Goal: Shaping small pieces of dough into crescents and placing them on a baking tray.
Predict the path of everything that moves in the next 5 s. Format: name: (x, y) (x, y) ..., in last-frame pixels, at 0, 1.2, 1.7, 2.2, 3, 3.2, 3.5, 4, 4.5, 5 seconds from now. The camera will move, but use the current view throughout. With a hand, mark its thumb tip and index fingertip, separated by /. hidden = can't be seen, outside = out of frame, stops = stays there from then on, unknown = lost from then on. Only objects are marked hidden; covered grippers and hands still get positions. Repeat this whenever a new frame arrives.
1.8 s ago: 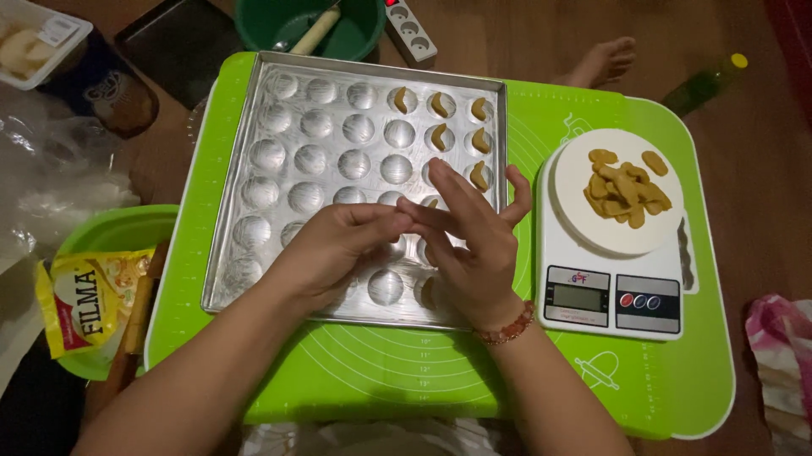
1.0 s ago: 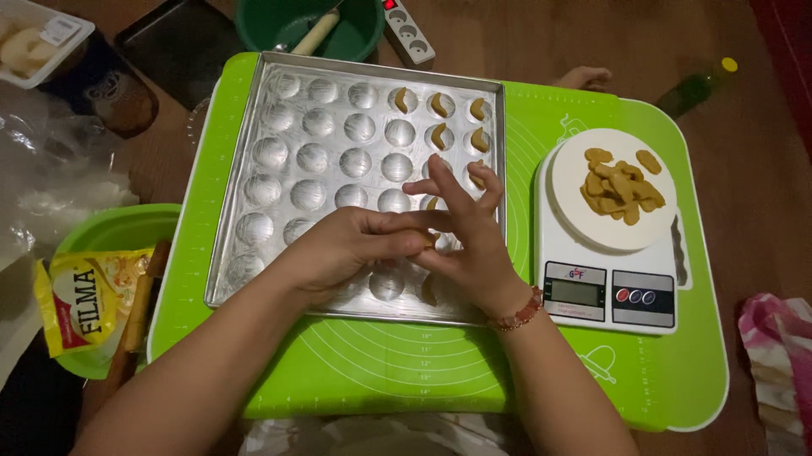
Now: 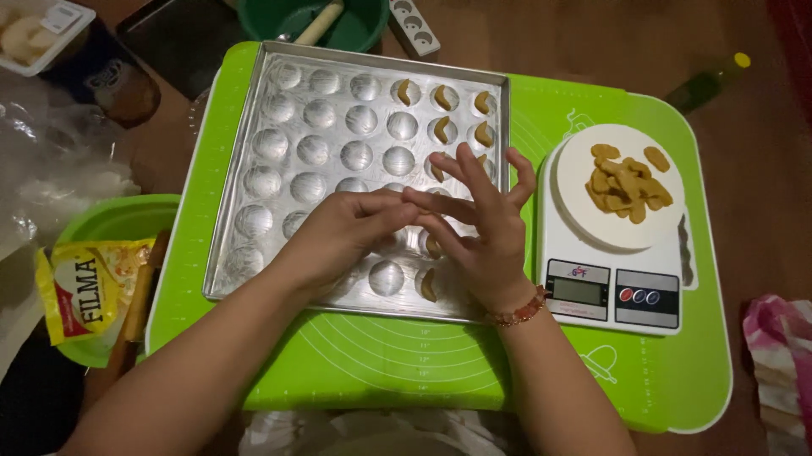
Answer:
small tan dough piece: (420, 210) (413, 204) (415, 204) (414, 142) (411, 127) stops
small tan dough piece: (656, 158) (656, 158) (656, 158) (656, 158) (656, 158) (656, 158) (656, 158) (656, 156) (475, 184) (436, 205)
left hand: (409, 211)/(426, 223) (397, 193)/(413, 211) (402, 201)/(416, 197) (408, 151)/(401, 151) (411, 117)/(404, 109) (416, 152)/(413, 144) (424, 197)/(426, 187) (428, 215)/(431, 208) (446, 231)/(442, 186) (419, 203)/(420, 171)
right hand: (415, 216)/(458, 147) (428, 210)/(468, 145) (435, 200)/(466, 147) (486, 175)/(508, 144) (513, 173)/(529, 147) (692, 161)/(702, 146) (718, 164)/(727, 156) (657, 160)/(667, 159) (489, 197)/(508, 155) (433, 220)/(448, 171)

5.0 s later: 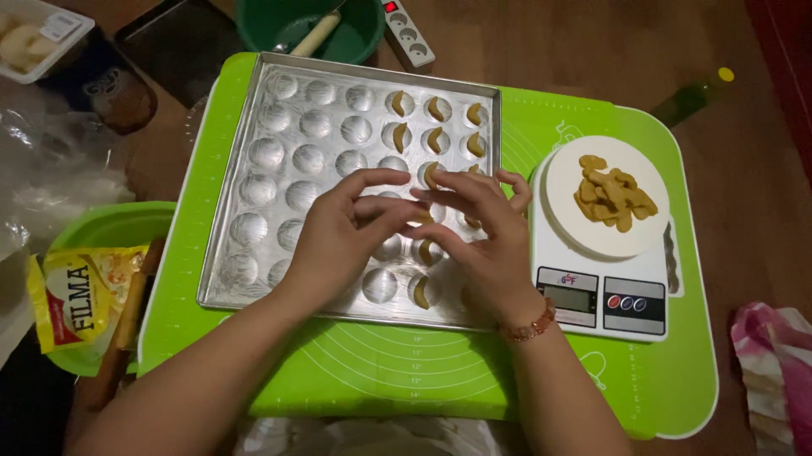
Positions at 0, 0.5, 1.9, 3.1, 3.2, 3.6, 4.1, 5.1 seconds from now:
small tan dough piece: (422, 215) hidden hidden (413, 244) (414, 244) (418, 241) (422, 220) (420, 215)
left hand: (405, 213)/(407, 181) (411, 224)/(412, 186) (416, 236)/(421, 193) (414, 230)/(414, 187) (408, 220)/(406, 177) (413, 224)/(410, 183) (413, 220)/(414, 180) (406, 205)/(418, 180)
right hand: (420, 231)/(433, 182) (419, 225)/(433, 179) (413, 238)/(440, 173) (402, 264)/(431, 187) (411, 253)/(445, 183) (417, 236)/(448, 176) (421, 228)/(468, 161) (433, 222)/(490, 155)

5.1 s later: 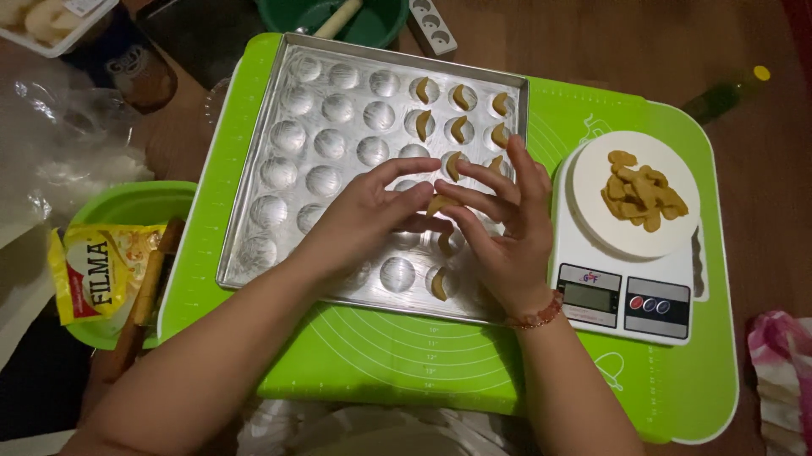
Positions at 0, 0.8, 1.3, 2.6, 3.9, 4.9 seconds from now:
small tan dough piece: (440, 203) (421, 160) (417, 167) (414, 157) stops
small tan dough piece: hidden hidden hidden (633, 172) (446, 207) hidden
left hand: (427, 192)/(439, 169) (432, 164)/(422, 154) (427, 146)/(416, 146) (392, 172)/(395, 162) (435, 210)/(442, 208) (427, 215)/(436, 215)
right hand: (453, 211)/(516, 143) (504, 182)/(585, 125) (512, 179)/(573, 128) (651, 173)/(650, 174) (445, 225)/(464, 185) (443, 219)/(454, 174)

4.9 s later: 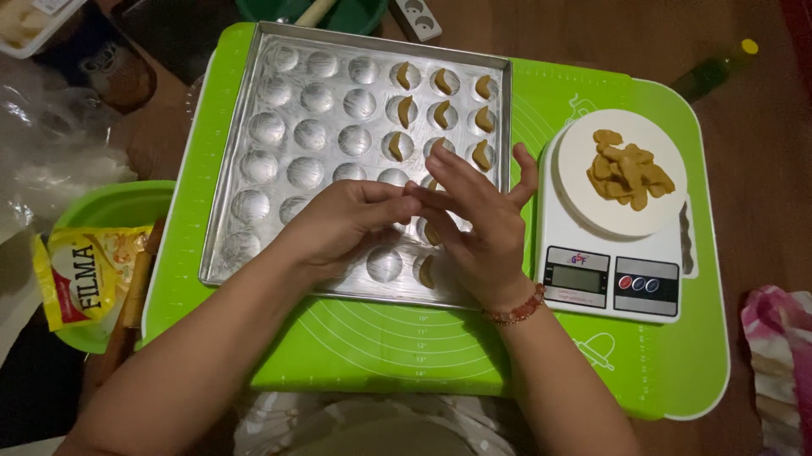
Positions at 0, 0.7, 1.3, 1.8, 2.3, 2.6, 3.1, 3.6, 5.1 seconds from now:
small tan dough piece: hidden (426, 175) (417, 176) (418, 184) (416, 183) (414, 180) (417, 191) (397, 175) hidden
left hand: (409, 205)/(420, 204) (398, 174)/(430, 177) (401, 174)/(425, 182) (402, 177)/(425, 189) (411, 189)/(428, 198) (400, 179)/(421, 187) (403, 178)/(420, 172) (399, 185)/(393, 172) (396, 177)/(404, 167)
right hand: (424, 208)/(430, 162) (399, 215)/(437, 158) (415, 202)/(452, 159) (410, 208)/(466, 158) (424, 203)/(476, 155) (406, 227)/(486, 147) (423, 205)/(459, 159) (542, 138)/(601, 114) (617, 166)/(620, 163)

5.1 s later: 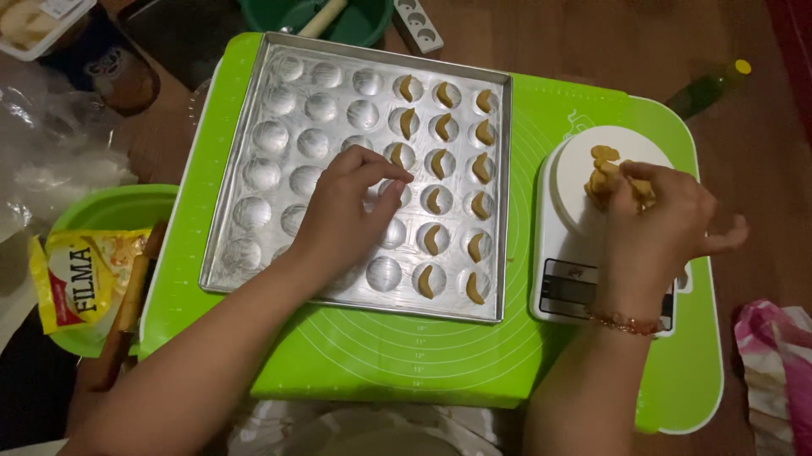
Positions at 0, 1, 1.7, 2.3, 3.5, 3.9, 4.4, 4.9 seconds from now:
small tan dough piece: (614, 175) (432, 198) (431, 203) (432, 197) hidden hidden (431, 226) (431, 234)
left hand: (399, 191)/(407, 181) (422, 220)/(426, 195) (416, 215)/(419, 202) (419, 207)/(424, 205) (414, 221)/(420, 185) (417, 224)/(421, 182) (419, 226)/(425, 186) (420, 236)/(429, 187)
right hand: (615, 184)/(619, 181) (439, 212)/(443, 182) (438, 211)/(438, 178) (451, 212)/(450, 178) (423, 229)/(423, 210) (424, 232)/(441, 184) (412, 249)/(451, 177) (414, 244)/(452, 168)

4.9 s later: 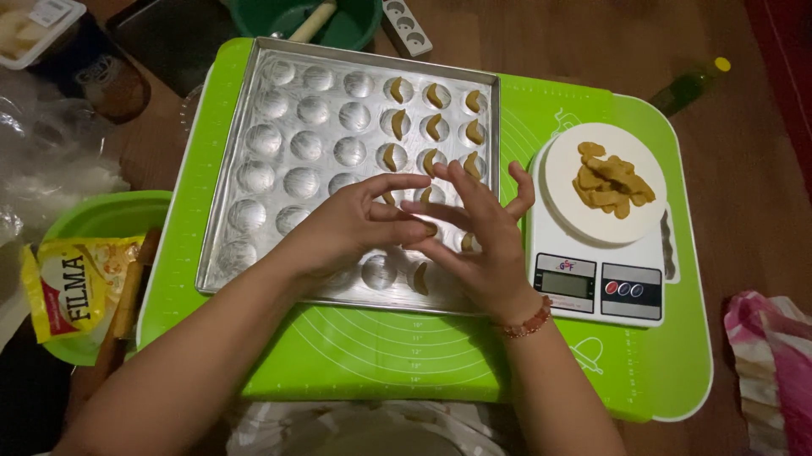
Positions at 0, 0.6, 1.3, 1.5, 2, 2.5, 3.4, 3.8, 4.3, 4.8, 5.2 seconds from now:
small tan dough piece: (431, 231) (436, 246) (432, 211) (428, 210) (433, 205) (385, 234) (388, 231) (388, 231) (388, 231) hidden hidden
small tan dough piece: hidden hidden hidden hidden hidden hidden hidden (615, 171) (609, 153) (420, 201) (424, 202)
left hand: (420, 233)/(427, 185) (430, 252)/(440, 195) (423, 211)/(425, 177) (411, 190)/(431, 176) (418, 200)/(439, 181) (368, 159)/(381, 153) (386, 210)/(397, 198) (387, 199)/(395, 191) (401, 196)/(409, 180) (414, 216)/(422, 200) (413, 223)/(420, 213)
right hand: (414, 241)/(451, 165) (412, 258)/(439, 166) (432, 220)/(486, 153) (437, 214)/(494, 150) (445, 212)/(508, 143) (389, 235)/(377, 196) (502, 188)/(499, 161) (646, 177)/(649, 164) (592, 164)/(601, 155) (437, 218)/(434, 200) (427, 232)/(421, 215)

